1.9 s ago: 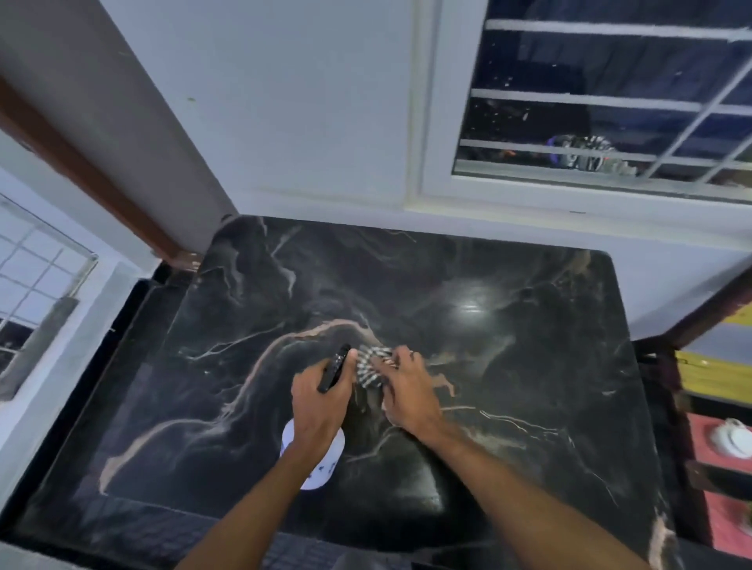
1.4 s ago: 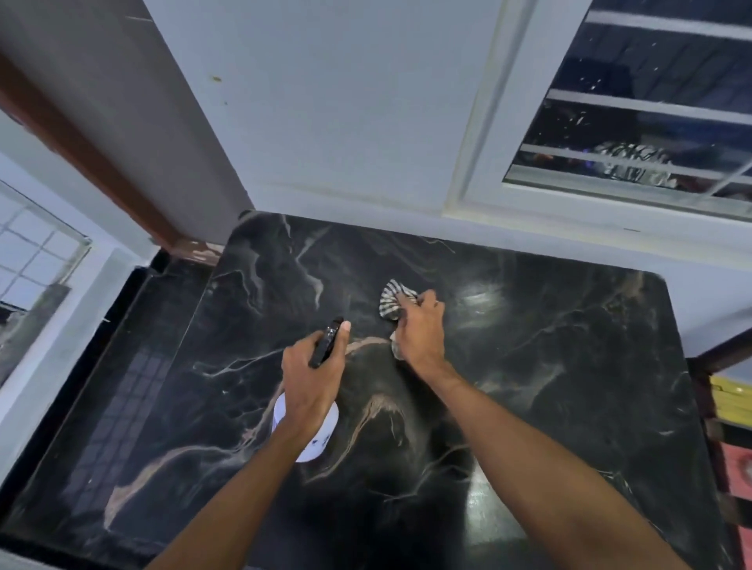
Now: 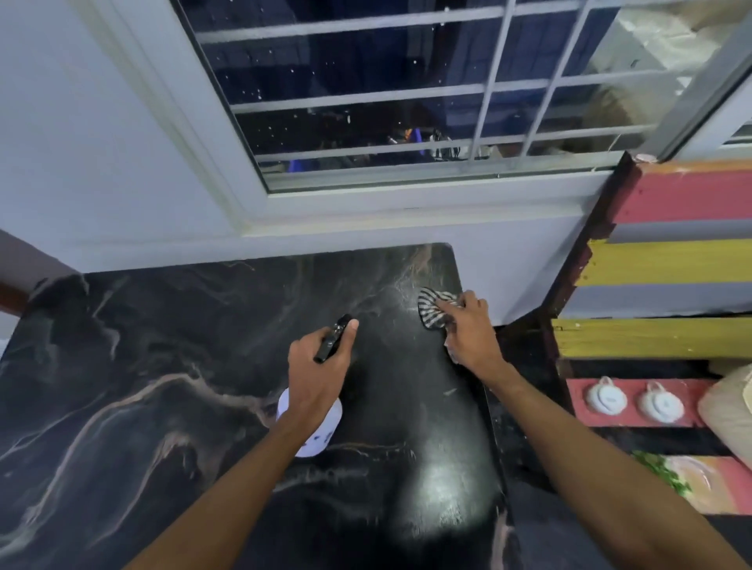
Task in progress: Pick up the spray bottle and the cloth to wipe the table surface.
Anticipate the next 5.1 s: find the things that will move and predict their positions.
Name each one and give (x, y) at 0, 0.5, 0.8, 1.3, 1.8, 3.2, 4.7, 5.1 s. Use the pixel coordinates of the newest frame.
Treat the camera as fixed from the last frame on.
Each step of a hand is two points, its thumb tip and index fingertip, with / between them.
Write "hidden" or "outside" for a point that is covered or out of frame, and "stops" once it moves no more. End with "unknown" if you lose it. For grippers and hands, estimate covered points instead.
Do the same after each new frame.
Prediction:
white spray bottle with black nozzle: (315, 400) (262, 452) (163, 418) (40, 404) outside outside outside outside
black and white striped cloth: (438, 310) (385, 397) (367, 308) (122, 323) (133, 385) outside (465, 553) (470, 514)
left hand: (354, 325)/(329, 365) (304, 362)/(276, 408) (210, 338)/(179, 380) (71, 326)/(67, 364) (15, 404)/(8, 450) outside outside outside
right hand: (455, 328)/(439, 305) (405, 416)/(384, 387) (370, 323)/(374, 304) (135, 335)/(123, 322) (154, 394)/(131, 380) outside outside/(471, 547) (476, 547)/(474, 508)

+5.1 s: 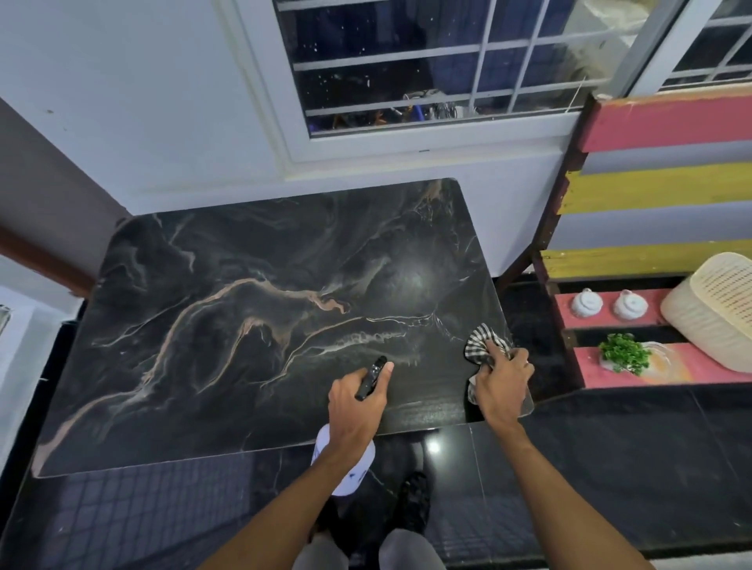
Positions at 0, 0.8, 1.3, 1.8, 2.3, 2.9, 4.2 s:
white spray bottle with black nozzle: (349, 437) (199, 372) (176, 332) (195, 372) (262, 445) (326, 464) (348, 279)
black and white striped cloth: (485, 350) (258, 324) (294, 253) (242, 325) (333, 385) (449, 398) (388, 243)
left hand: (389, 366)/(368, 402) (216, 304)/(215, 339) (197, 274)/(187, 304) (200, 303)/(207, 337) (262, 362)/(263, 409) (353, 386)/(343, 427) (356, 225)/(349, 259)
right hand: (490, 370)/(487, 348) (277, 332)/(255, 315) (308, 264)/(294, 246) (267, 324)/(239, 320) (366, 378)/(328, 383) (468, 419)/(448, 388) (405, 252)/(387, 237)

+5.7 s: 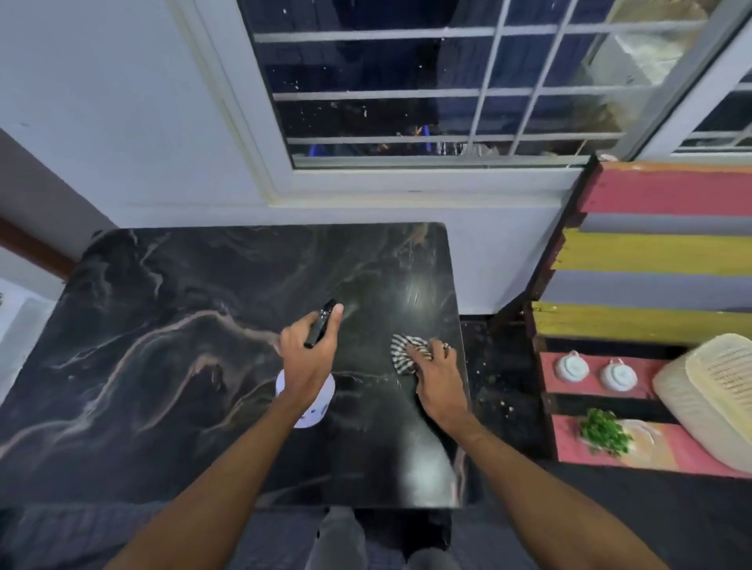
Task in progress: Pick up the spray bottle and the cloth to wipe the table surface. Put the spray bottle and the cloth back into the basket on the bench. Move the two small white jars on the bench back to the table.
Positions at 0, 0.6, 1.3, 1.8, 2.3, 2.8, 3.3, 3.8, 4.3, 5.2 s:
white spray bottle with black nozzle: (309, 375) (357, 442) (641, 424) outside (719, 379) stops
black and white striped cloth: (409, 355) (434, 442) (744, 434) outside (742, 414) (748, 421) stops
small white lidded jar: (571, 368) (571, 368) (571, 368) (571, 368) (571, 368) (571, 368) (573, 368) (545, 344) (247, 304) (188, 291)
small white lidded jar: (618, 376) (618, 376) (618, 376) (618, 376) (618, 376) (618, 376) (616, 375) (604, 350) (339, 314) (308, 291)
left hand: (339, 305)/(320, 345) (400, 370)/(373, 411) (711, 383)/(681, 404) outside (748, 393)/(735, 367) (692, 356)/(708, 334) (585, 385)/(571, 358) (566, 362)/(550, 341) (264, 318)/(247, 304) (199, 304)/(187, 285)
right hand: (427, 375)/(412, 345) (460, 463)/(438, 430) outside outside (745, 430)/(737, 414) outside (606, 384)/(624, 368) (588, 356)/(612, 341) (319, 323)/(343, 309) (290, 302)/(316, 285)

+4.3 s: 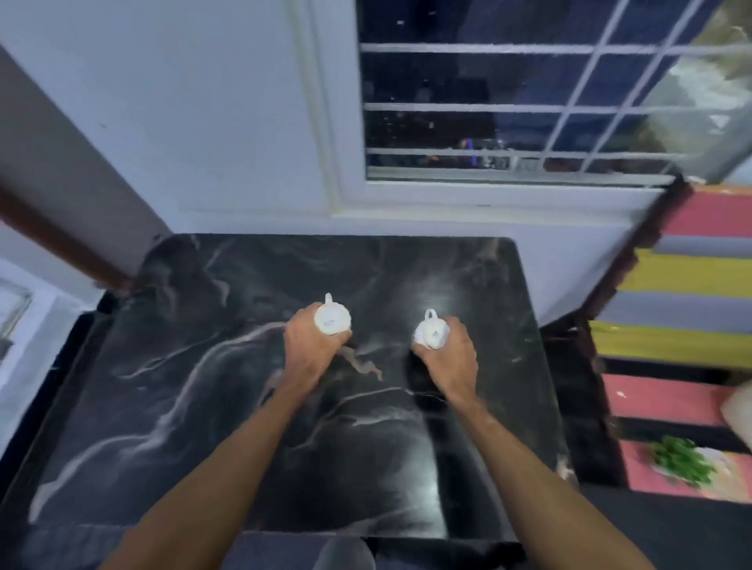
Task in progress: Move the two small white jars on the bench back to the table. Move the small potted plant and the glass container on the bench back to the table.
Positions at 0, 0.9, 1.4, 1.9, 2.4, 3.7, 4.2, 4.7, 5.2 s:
small white lidded jar: (331, 319) (260, 302) stops
small white lidded jar: (431, 333) (385, 305) (390, 307) stops
small green potted plant: (680, 461) (680, 461) (680, 461) (680, 461) (680, 461) (673, 423) (467, 340) (317, 287) (317, 273)
clear glass container: (719, 468) (719, 468) (719, 468) (719, 468) (719, 468) (716, 456) (539, 419) (330, 417) (318, 413)
left hand: (351, 333)/(332, 319) (273, 315)/(259, 295) (268, 315)/(252, 293) (300, 309)/(260, 277) (631, 407)/(629, 380) (664, 446)/(658, 414) (463, 368)/(452, 328) (320, 312)/(310, 286) (321, 299)/(311, 273)
right hand: (412, 341)/(434, 327) (368, 316)/(394, 300) (371, 320)/(398, 300) (427, 322)/(461, 304) outside (736, 482)/(738, 474) (558, 446)/(560, 441) (354, 432)/(349, 428) (339, 428)/(335, 420)

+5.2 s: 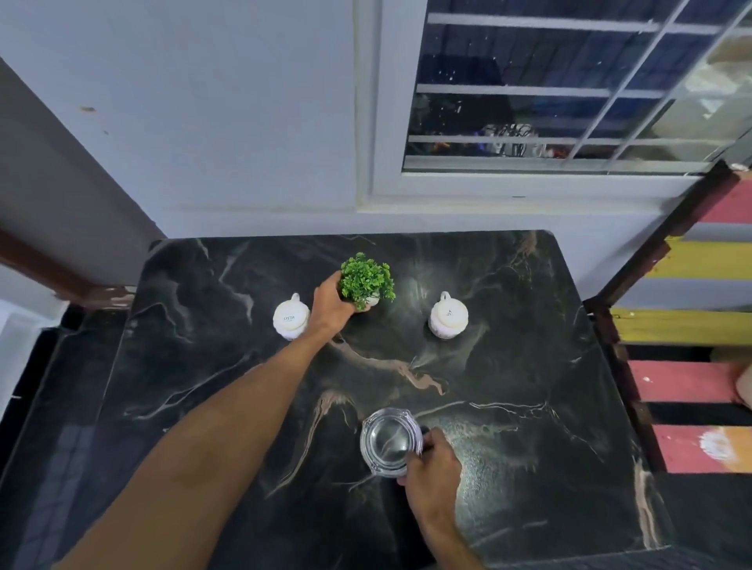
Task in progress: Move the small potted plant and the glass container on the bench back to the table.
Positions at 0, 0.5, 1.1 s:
left hand: (371, 309)/(353, 280) (373, 303)/(354, 275) (357, 342)/(334, 299)
right hand: (412, 455)/(410, 448) (406, 446)/(407, 440) (410, 428)/(425, 424)

